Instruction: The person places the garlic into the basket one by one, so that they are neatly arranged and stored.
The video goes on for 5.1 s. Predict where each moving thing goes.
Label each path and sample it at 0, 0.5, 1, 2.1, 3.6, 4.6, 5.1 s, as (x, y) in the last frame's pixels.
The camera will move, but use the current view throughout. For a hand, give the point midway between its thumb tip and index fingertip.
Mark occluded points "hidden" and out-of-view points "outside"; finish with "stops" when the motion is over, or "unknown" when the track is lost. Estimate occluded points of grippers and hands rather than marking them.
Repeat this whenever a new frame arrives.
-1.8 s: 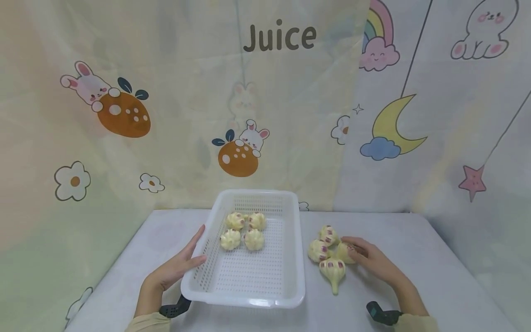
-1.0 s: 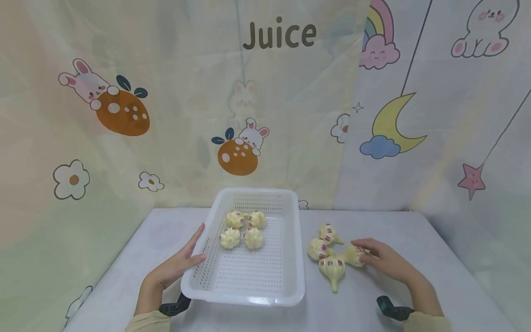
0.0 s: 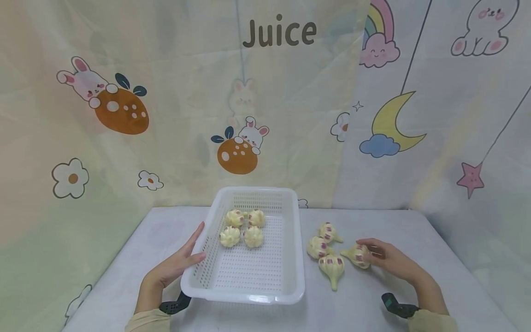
cream garlic bulb with purple marks: (359, 256) (359, 256) (356, 255) (355, 254) (352, 239) (328, 235) (309, 241)
right hand: (361, 251) (362, 251) (358, 252) (359, 255) (360, 242) (337, 236) (317, 244)

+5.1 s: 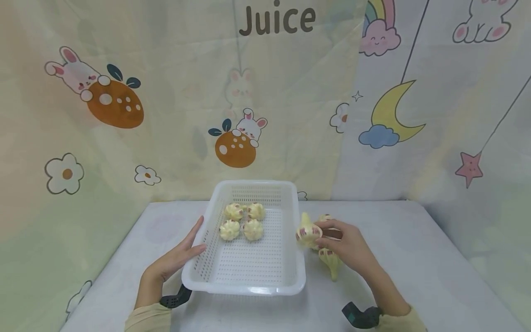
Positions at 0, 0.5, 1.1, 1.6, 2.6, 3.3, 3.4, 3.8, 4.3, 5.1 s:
cream garlic bulb with purple marks: (309, 233) (288, 243) (269, 240) (244, 229) (237, 246) (236, 256) (236, 257) (232, 252) (229, 250) (231, 247)
right hand: (318, 237) (297, 246) (275, 238) (249, 227) (241, 244) (240, 254) (240, 254) (241, 253) (239, 253) (241, 244)

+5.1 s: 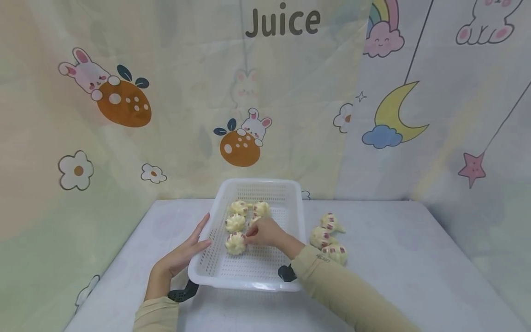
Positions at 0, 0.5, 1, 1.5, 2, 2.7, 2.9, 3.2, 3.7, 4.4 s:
right hand: (246, 241) (261, 216) (333, 215) (341, 219) (335, 220) (340, 223) stops

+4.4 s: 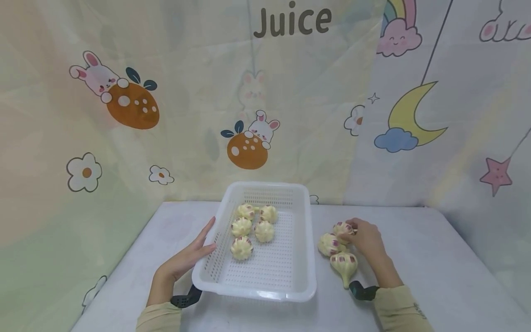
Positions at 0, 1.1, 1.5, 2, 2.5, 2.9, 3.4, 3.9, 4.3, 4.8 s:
cream garlic bulb with purple marks: (344, 231) (346, 214) (337, 210) (311, 218) (298, 226) (287, 237) (273, 244) (274, 246) (270, 247) (268, 245)
right hand: (348, 232) (353, 216) (344, 214) (320, 221) (306, 232) (293, 241) (279, 245) (279, 246) (275, 246) (273, 244)

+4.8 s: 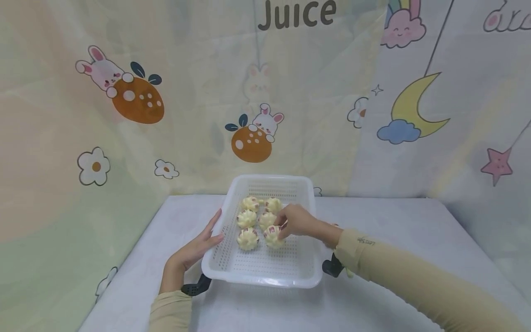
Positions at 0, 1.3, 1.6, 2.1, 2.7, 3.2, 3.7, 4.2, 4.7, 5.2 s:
right hand: (279, 236) (272, 238) (272, 238) (272, 237) (284, 215) (328, 210) (345, 218) (338, 228) (334, 232) (334, 234)

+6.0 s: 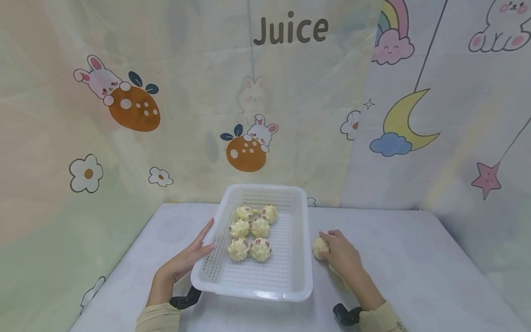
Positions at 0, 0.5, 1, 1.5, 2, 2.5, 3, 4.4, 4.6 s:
cream garlic bulb with purple marks: (321, 247) (321, 246) (319, 245) (320, 246) (321, 246) (320, 247) (320, 247) (323, 234) (323, 233)
right hand: (324, 246) (326, 245) (319, 243) (321, 242) (323, 245) (322, 246) (322, 245) (326, 233) (326, 232)

